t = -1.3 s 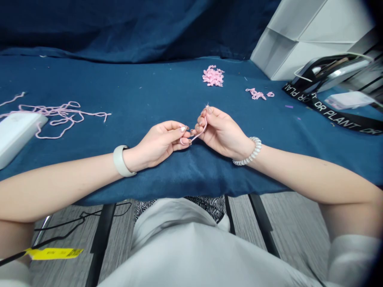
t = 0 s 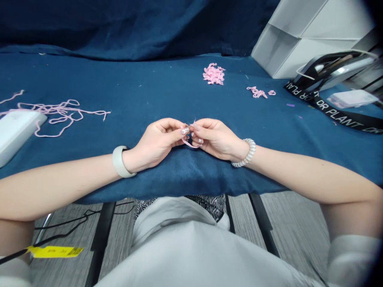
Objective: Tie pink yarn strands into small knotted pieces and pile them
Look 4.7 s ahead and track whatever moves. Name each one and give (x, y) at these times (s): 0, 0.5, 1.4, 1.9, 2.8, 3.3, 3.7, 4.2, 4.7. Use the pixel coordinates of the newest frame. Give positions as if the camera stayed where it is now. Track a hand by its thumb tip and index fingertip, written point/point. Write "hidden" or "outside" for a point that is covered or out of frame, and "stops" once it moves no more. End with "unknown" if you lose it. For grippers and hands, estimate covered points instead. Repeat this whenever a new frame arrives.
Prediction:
short pink yarn strand: (189, 144) (187, 145) (188, 145) (187, 145) (186, 143) (182, 140) (182, 141) (178, 143) (182, 147)
left hand: (190, 131)/(185, 130) (190, 133)/(185, 129) (191, 133)/(193, 133) (190, 132)/(190, 130) (189, 128)/(183, 130) (185, 123)/(179, 127) (187, 124)/(181, 128) (188, 130)/(183, 131) (188, 129)/(182, 131)
right hand: (193, 130)/(193, 132) (191, 131)/(193, 135) (188, 133)/(192, 133) (187, 133)/(191, 133) (185, 128)/(190, 131) (182, 137)/(185, 134) (178, 144)/(186, 149) (184, 133)/(180, 143) (178, 136)/(185, 147)

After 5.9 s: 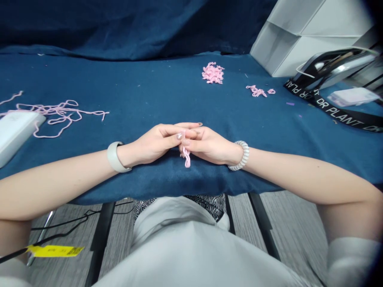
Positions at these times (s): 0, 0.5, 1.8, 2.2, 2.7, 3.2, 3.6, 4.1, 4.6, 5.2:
short pink yarn strand: (186, 152) (183, 152) (165, 132) (179, 136) (180, 135) (182, 158) (180, 167) (181, 167) (179, 136) (179, 133)
left hand: (188, 136)/(198, 140) (189, 136)/(188, 140) (179, 115)/(174, 122) (182, 121)/(180, 127) (184, 122)/(184, 129) (189, 145)/(183, 155) (191, 156)/(180, 165) (189, 154)/(177, 162) (183, 119)/(181, 126) (183, 119)/(182, 125)
right hand: (181, 145)/(182, 151) (180, 144)/(181, 149) (176, 160)/(186, 171) (179, 136)/(188, 145) (174, 143)/(180, 153) (179, 168)/(189, 175) (181, 175)/(195, 181) (185, 175)/(198, 179) (192, 116)/(198, 141) (182, 141)/(186, 139)

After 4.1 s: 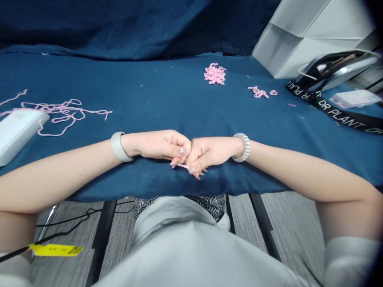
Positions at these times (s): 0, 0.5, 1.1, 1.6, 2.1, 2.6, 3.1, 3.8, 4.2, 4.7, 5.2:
short pink yarn strand: (183, 166) (182, 136) (182, 132) (183, 125) (194, 129) (195, 138) (186, 129) (181, 134) (183, 149) (187, 138) (194, 127)
left hand: (192, 154)/(179, 161) (185, 119)/(183, 126) (186, 118)/(185, 124) (180, 112)/(178, 118) (190, 134)/(185, 140) (194, 155)/(194, 158) (191, 146)/(192, 146) (189, 130)/(184, 136) (195, 147)/(186, 153) (195, 142)/(193, 148) (193, 133)/(195, 134)
right hand: (187, 175)/(199, 179) (195, 116)/(200, 141) (184, 141)/(188, 138) (187, 134)/(191, 140) (198, 120)/(202, 133) (193, 126)/(200, 139) (192, 127)/(194, 138) (189, 131)/(194, 135) (189, 155)/(178, 141) (192, 136)/(189, 139) (202, 117)/(199, 125)

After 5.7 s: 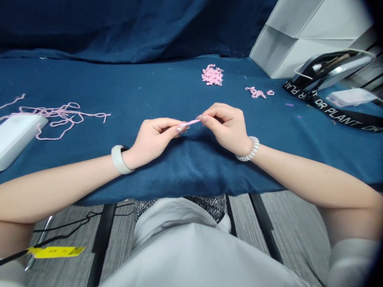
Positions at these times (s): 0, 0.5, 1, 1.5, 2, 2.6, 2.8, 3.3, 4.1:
short pink yarn strand: (191, 123) (191, 126) (184, 124) (185, 127) (186, 127) (186, 129) (187, 131) (187, 135) (190, 142)
left hand: (186, 129)/(187, 127) (188, 134)/(188, 131) (181, 120)/(179, 122) (188, 122)/(173, 119) (188, 130)/(182, 125) (186, 124)/(174, 122) (186, 126)/(175, 125) (189, 133)/(178, 128) (190, 132)/(180, 130)
right hand: (198, 117)/(198, 124) (199, 115)/(199, 123) (189, 127)/(191, 133) (187, 129)/(189, 134) (190, 127)/(192, 133) (191, 126)/(190, 130) (191, 125)/(191, 130) (191, 128)/(192, 133) (196, 130)/(191, 129)

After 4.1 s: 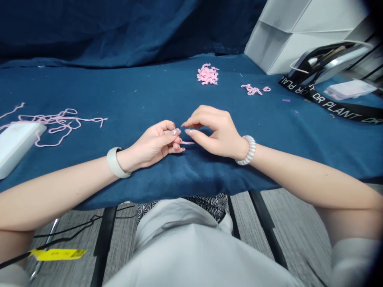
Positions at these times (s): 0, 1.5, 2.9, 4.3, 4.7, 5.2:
short pink yarn strand: (184, 143) (186, 145) (178, 135) (185, 133) (186, 144) (185, 142)
left hand: (183, 133)/(174, 131) (184, 135)/(177, 132) (180, 126)/(170, 129) (185, 135)/(181, 134) (192, 147)/(190, 144) (190, 143)/(183, 142)
right hand: (190, 131)/(185, 130) (191, 133)/(183, 127) (180, 138)/(184, 147) (187, 129)/(191, 134) (183, 140)/(186, 143) (184, 125)/(190, 140)

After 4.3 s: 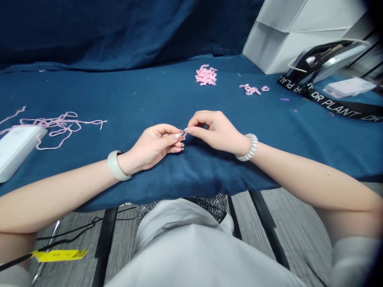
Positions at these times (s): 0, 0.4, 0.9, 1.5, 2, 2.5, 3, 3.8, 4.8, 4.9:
short pink yarn strand: (183, 134) (185, 145) (184, 142) (183, 142) (184, 137) (184, 139) (183, 138) (184, 137) (184, 138) (185, 140)
left hand: (183, 136)/(179, 135) (190, 148)/(188, 145) (189, 144)/(182, 143) (190, 147)/(176, 148) (187, 142)/(174, 143) (187, 144)/(173, 145) stops
right hand: (186, 129)/(190, 134) (182, 141)/(185, 144) (182, 126)/(188, 141) (176, 142)/(190, 150) (179, 130)/(191, 141) (180, 131)/(189, 147) (187, 138)/(187, 142) (188, 136)/(191, 138) (187, 143)/(178, 136) (185, 145)/(179, 142)

